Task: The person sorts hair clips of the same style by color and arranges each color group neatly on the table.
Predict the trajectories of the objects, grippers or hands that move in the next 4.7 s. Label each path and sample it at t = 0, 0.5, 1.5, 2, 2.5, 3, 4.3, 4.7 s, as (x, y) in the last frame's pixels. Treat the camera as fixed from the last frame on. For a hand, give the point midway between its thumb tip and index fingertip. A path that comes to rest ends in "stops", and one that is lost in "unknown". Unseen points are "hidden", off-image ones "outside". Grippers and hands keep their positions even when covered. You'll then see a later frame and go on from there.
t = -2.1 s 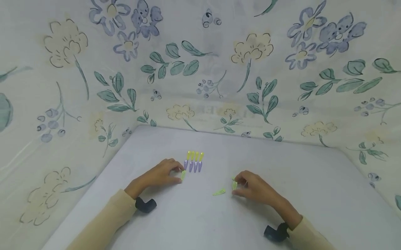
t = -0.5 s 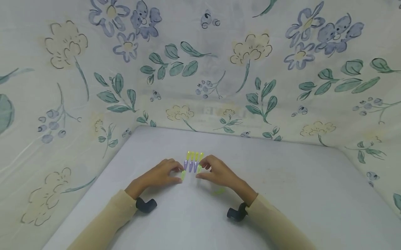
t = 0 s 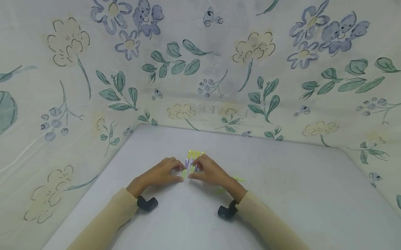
right hand: (187, 171) (185, 175) (185, 176) (189, 173) (214, 186) (217, 193) stops

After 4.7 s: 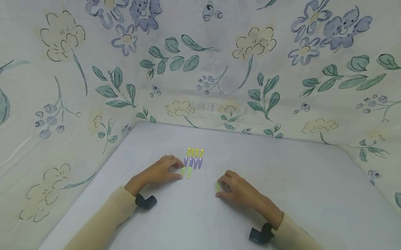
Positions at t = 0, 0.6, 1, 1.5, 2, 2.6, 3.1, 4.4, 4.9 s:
light green snap hair clip: (219, 186) (218, 182) (215, 181) (208, 175) (198, 171) (196, 173) stops
right hand: (213, 190) (214, 185) (210, 184) (203, 177) (192, 172) stops

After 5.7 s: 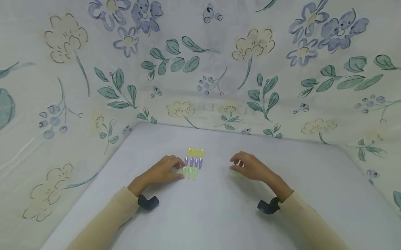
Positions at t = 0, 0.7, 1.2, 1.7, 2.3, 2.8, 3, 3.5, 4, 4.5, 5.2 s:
light green snap hair clip: (238, 176) (237, 176) (238, 175) (238, 172) (238, 175) (238, 174) (237, 175) (233, 176) (215, 173) (203, 172) (200, 173)
right hand: (227, 166) (233, 176) (235, 176) (233, 174) (233, 177) (233, 177) (233, 176) (228, 170) (210, 171) (199, 169) (195, 171)

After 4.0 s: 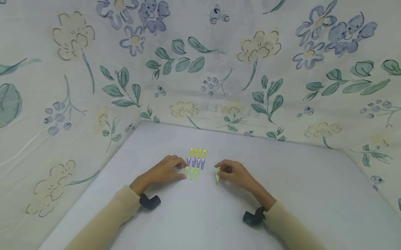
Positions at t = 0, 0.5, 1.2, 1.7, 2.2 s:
light green snap hair clip: (217, 174) (206, 173) (202, 173) stops
right hand: (212, 172) (201, 170) (197, 172) (197, 173) (198, 169)

